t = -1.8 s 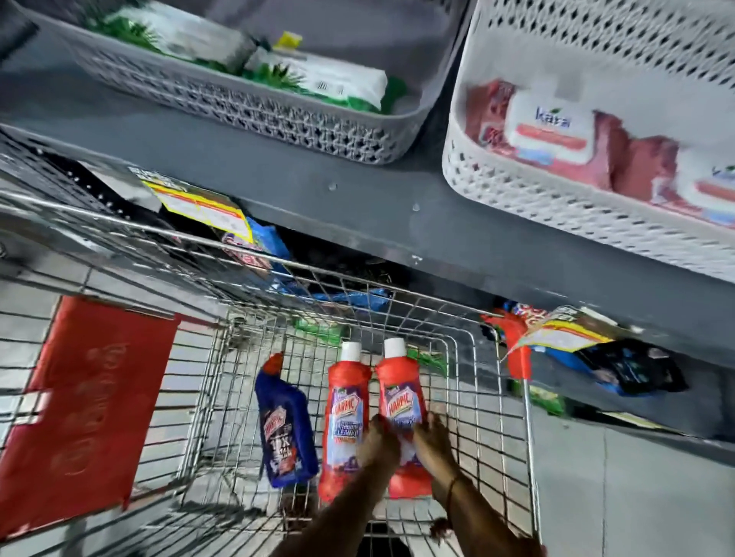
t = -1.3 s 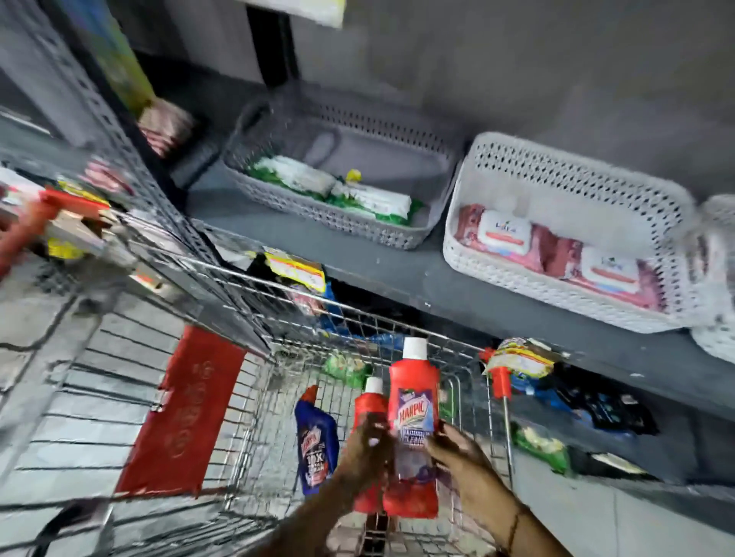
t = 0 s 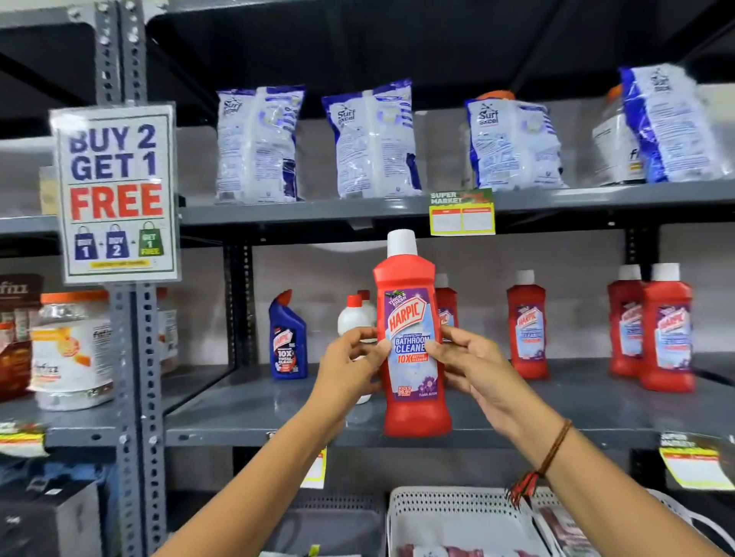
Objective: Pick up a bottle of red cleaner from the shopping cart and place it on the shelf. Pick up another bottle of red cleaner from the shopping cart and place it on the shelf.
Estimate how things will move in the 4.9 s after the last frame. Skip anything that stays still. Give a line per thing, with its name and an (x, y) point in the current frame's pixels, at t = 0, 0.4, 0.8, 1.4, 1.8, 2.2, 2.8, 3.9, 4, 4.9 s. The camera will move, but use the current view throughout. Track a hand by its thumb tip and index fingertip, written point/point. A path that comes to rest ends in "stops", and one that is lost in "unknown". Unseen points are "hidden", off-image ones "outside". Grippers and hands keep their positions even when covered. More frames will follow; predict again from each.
red Harpic cleaner bottle: (410, 339) (489, 341) (568, 329) (547, 336) stops
red Harpic cleaner bottle: outside outside outside outside outside outside outside outside outside (356, 391)
left hand: (389, 340)/(384, 335) (471, 347)/(467, 337) (552, 337)/(545, 327) (537, 340)/(530, 333) (539, 342)/(528, 333) (507, 318)/(491, 307) (393, 542)/(389, 543) outside outside (331, 402)/(332, 388)
right hand: (424, 345)/(420, 331) (504, 353)/(499, 334) (581, 340)/(574, 324) (557, 342)/(555, 330) (559, 342)/(557, 328) (554, 310)/(556, 298) (411, 529)/(406, 529) outside outside (376, 411)/(368, 396)

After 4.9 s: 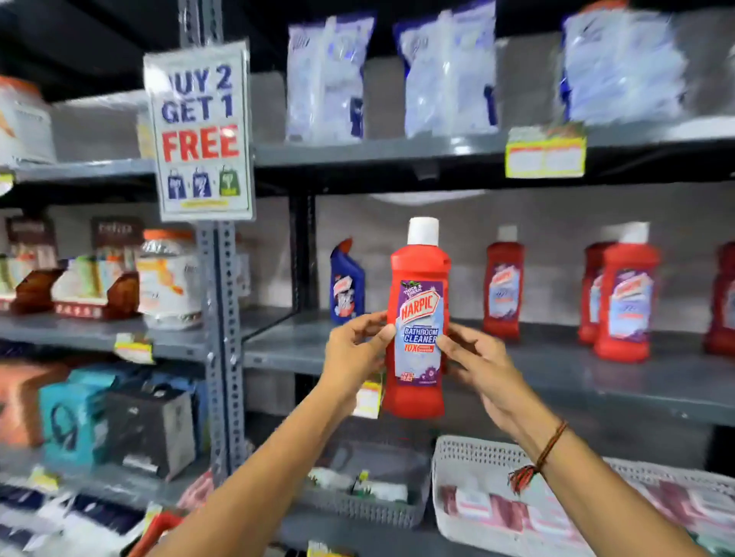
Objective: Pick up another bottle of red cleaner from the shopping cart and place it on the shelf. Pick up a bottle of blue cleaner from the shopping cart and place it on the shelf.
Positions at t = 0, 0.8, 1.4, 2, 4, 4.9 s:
red Harpic cleaner bottle: (418, 323) (508, 253) (535, 281) (521, 282) hidden (515, 291)
blue Harpic cleaner bottle: hidden hidden hidden hidden outside (260, 446)
left hand: (393, 330)/(395, 318) (474, 269)/(478, 259) (513, 291)/(510, 283) (500, 291)/(499, 284) outside (236, 478)/(234, 467)
right hand: (437, 342)/(430, 328) (521, 273)/(514, 260) (546, 301)/(542, 290) (531, 296)/(529, 287) outside (284, 474)/(290, 444)

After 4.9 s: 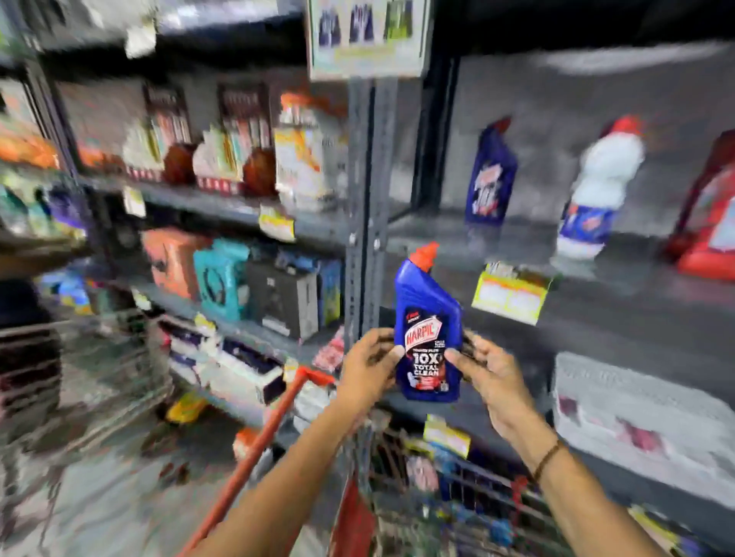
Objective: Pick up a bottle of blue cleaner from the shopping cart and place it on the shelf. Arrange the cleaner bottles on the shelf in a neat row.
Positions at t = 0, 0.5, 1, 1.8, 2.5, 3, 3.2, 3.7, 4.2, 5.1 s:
red Harpic cleaner bottle: (714, 227) (714, 227) (714, 227) (714, 227) (714, 227) (714, 227) (714, 227) (714, 227) outside outside
blue Harpic cleaner bottle: (427, 330) (514, 112) (512, 155) (494, 178) stops
left hand: (400, 353)/(401, 344) (475, 130)/(473, 122) (485, 163)/(488, 155) (475, 188)/(472, 178) (524, 212)/(469, 176) (524, 212)/(468, 177) (519, 209)/(459, 169) (687, 218)/(624, 175) outside/(689, 219) outside/(722, 225)
right hand: (446, 358)/(447, 333) (540, 132)/(545, 104) (528, 170)/(537, 148) (509, 188)/(522, 165) (560, 232)/(601, 215) (555, 231)/(596, 216) (577, 219)/(624, 204) outside outside outside

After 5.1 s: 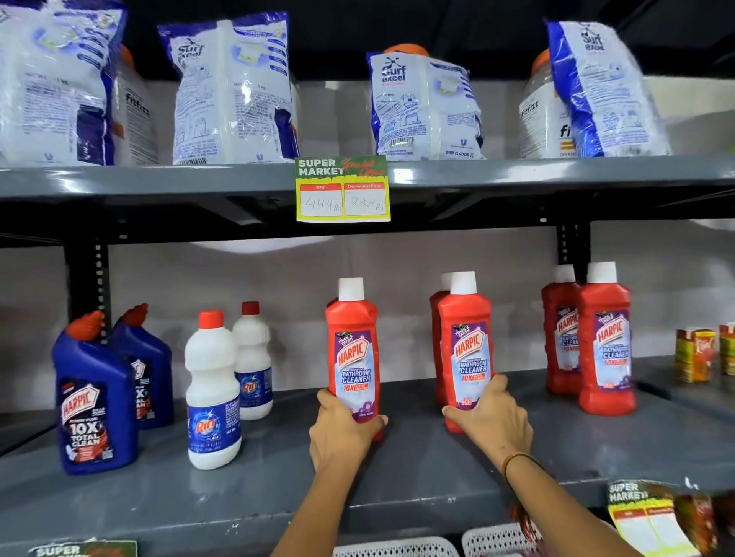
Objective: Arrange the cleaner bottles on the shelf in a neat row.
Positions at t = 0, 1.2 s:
red Harpic cleaner bottle: (466, 356) (451, 361)
red Harpic cleaner bottle: (354, 362) (338, 371)
left hand: (388, 415)/(337, 399) (606, 407)/(578, 388)
right hand: (443, 407)/(488, 386) (637, 397)/(617, 379)

